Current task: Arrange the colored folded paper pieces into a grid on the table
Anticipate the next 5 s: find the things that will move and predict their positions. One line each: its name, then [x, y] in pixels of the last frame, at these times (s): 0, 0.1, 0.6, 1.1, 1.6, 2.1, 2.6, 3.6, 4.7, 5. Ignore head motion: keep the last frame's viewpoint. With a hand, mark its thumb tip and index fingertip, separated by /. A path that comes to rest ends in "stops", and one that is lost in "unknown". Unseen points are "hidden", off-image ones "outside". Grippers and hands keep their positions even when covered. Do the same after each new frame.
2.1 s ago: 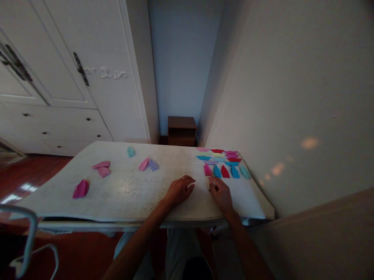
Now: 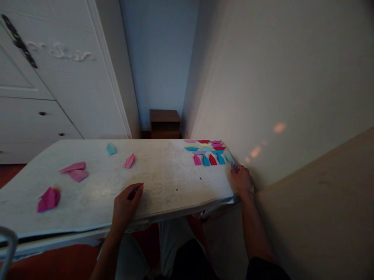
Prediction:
light pink folded paper piece: [129, 161] [129, 161] [129, 161] [129, 161] [129, 161] [129, 161] [129, 161] [129, 161] [205, 171] [217, 162]
left hand: [143, 187]/[143, 185] [143, 188]/[142, 185] [143, 188]/[142, 185] [143, 188]/[142, 185] [143, 188]/[142, 185] [143, 188]/[142, 185] [143, 188]/[142, 185] [133, 164]/[126, 163] [210, 177]/[200, 173] [221, 164]/[212, 160]
right hand: [233, 169]/[237, 166] [233, 169]/[237, 167] [234, 171]/[238, 167] [234, 171]/[237, 168] [235, 172]/[238, 169] [234, 171]/[237, 168] [231, 173]/[233, 167] [196, 186]/[194, 182] [198, 185]/[194, 187] [197, 186]/[194, 188]

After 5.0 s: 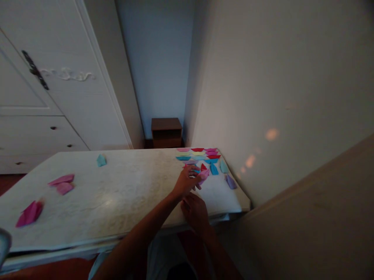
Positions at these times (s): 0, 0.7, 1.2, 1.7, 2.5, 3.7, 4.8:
light pink folded paper piece: [203, 175] [214, 182] [215, 182] [215, 182] [221, 184] stops
left hand: [206, 177]/[200, 172] [216, 177]/[213, 179] [218, 176]/[211, 175] [210, 189]/[216, 189] [220, 189]/[223, 180] [202, 183]/[204, 183] [84, 218]/[89, 222]
right hand: [184, 201]/[181, 203] [184, 204]/[181, 205] [183, 206]/[179, 205] [182, 205]/[180, 206] [183, 205]/[183, 209] [183, 204]/[182, 208] [73, 187]/[81, 181]

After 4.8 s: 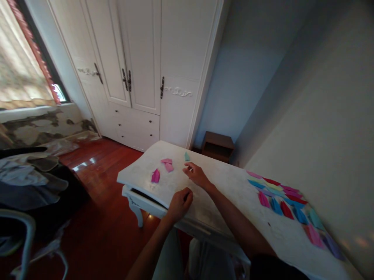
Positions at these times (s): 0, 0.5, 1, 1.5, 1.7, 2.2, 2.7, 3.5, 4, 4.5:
pink folded paper piece: [169, 167] [170, 169] [196, 174] [266, 198] [280, 210] [304, 229] [298, 227] stops
left hand: [192, 194]/[192, 199] [191, 194]/[190, 200] [191, 192]/[191, 199] [194, 192]/[191, 197] [195, 192]/[191, 194] [193, 192]/[189, 191] [193, 191]/[188, 191] [193, 190]/[189, 190] [194, 191]/[192, 193] [158, 178]/[151, 172]
right hand: [184, 169]/[184, 165] [171, 174]/[174, 171] [198, 181]/[198, 173] [273, 203]/[257, 199] [284, 216]/[276, 214] [308, 232]/[306, 243] [313, 233]/[307, 234] [299, 237]/[289, 227] [255, 218]/[248, 219] [254, 220]/[250, 219]

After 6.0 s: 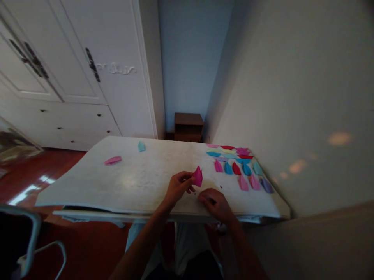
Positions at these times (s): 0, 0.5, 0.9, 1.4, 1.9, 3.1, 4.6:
magenta folded paper piece: [198, 177] [230, 182] [228, 186] [225, 185] [228, 186] [232, 182] [232, 182]
left hand: [196, 179]/[194, 177] [226, 180]/[225, 182] [228, 178]/[224, 182] [222, 189]/[230, 184] [225, 191]/[232, 189] [218, 185]/[220, 176] [158, 190]/[163, 188]
right hand: [201, 197]/[199, 199] [205, 203]/[203, 207] [206, 202]/[204, 207] [203, 206]/[200, 209] [203, 204]/[201, 208] [203, 201]/[201, 205] [142, 153]/[145, 148]

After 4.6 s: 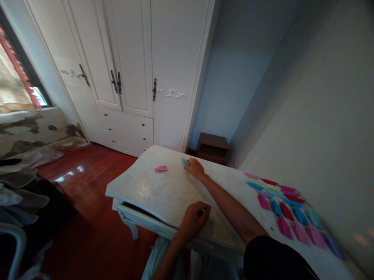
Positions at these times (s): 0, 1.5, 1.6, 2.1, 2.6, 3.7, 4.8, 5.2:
light blue folded paper piece: [185, 162] [271, 215] [270, 216] [268, 218] [272, 220] stops
left hand: [208, 210]/[212, 209] [215, 209]/[211, 206] [215, 209]/[211, 206] [215, 209]/[210, 205] [216, 209]/[211, 205] [214, 208]/[210, 205] [161, 170]/[156, 169] [160, 171]/[157, 171]
right hand: [186, 166]/[188, 162] [268, 228]/[268, 217] [267, 231]/[266, 220] [269, 233]/[269, 218] [282, 237]/[278, 225] [277, 236]/[268, 226] [244, 233]/[239, 226] [245, 234]/[239, 226]

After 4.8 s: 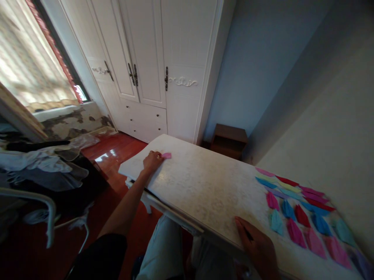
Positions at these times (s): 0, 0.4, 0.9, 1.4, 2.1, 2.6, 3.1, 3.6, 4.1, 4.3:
pink folded paper piece: [167, 156] [165, 158] [194, 169] [256, 195] [261, 202] stops
left hand: [165, 157]/[161, 156] [161, 157]/[160, 157] [186, 161]/[188, 159] [256, 185]/[257, 185] [261, 192]/[262, 191] [248, 205]/[250, 205] [201, 193]/[201, 196] [194, 192]/[193, 198] [194, 197]/[193, 204] [195, 194]/[195, 200]
right hand: [238, 226]/[235, 219] [238, 227]/[235, 219] [237, 223]/[234, 218] [239, 222]/[232, 219] [239, 224]/[233, 224] [242, 222]/[235, 222] [225, 196]/[229, 213] [219, 196]/[226, 212] stops

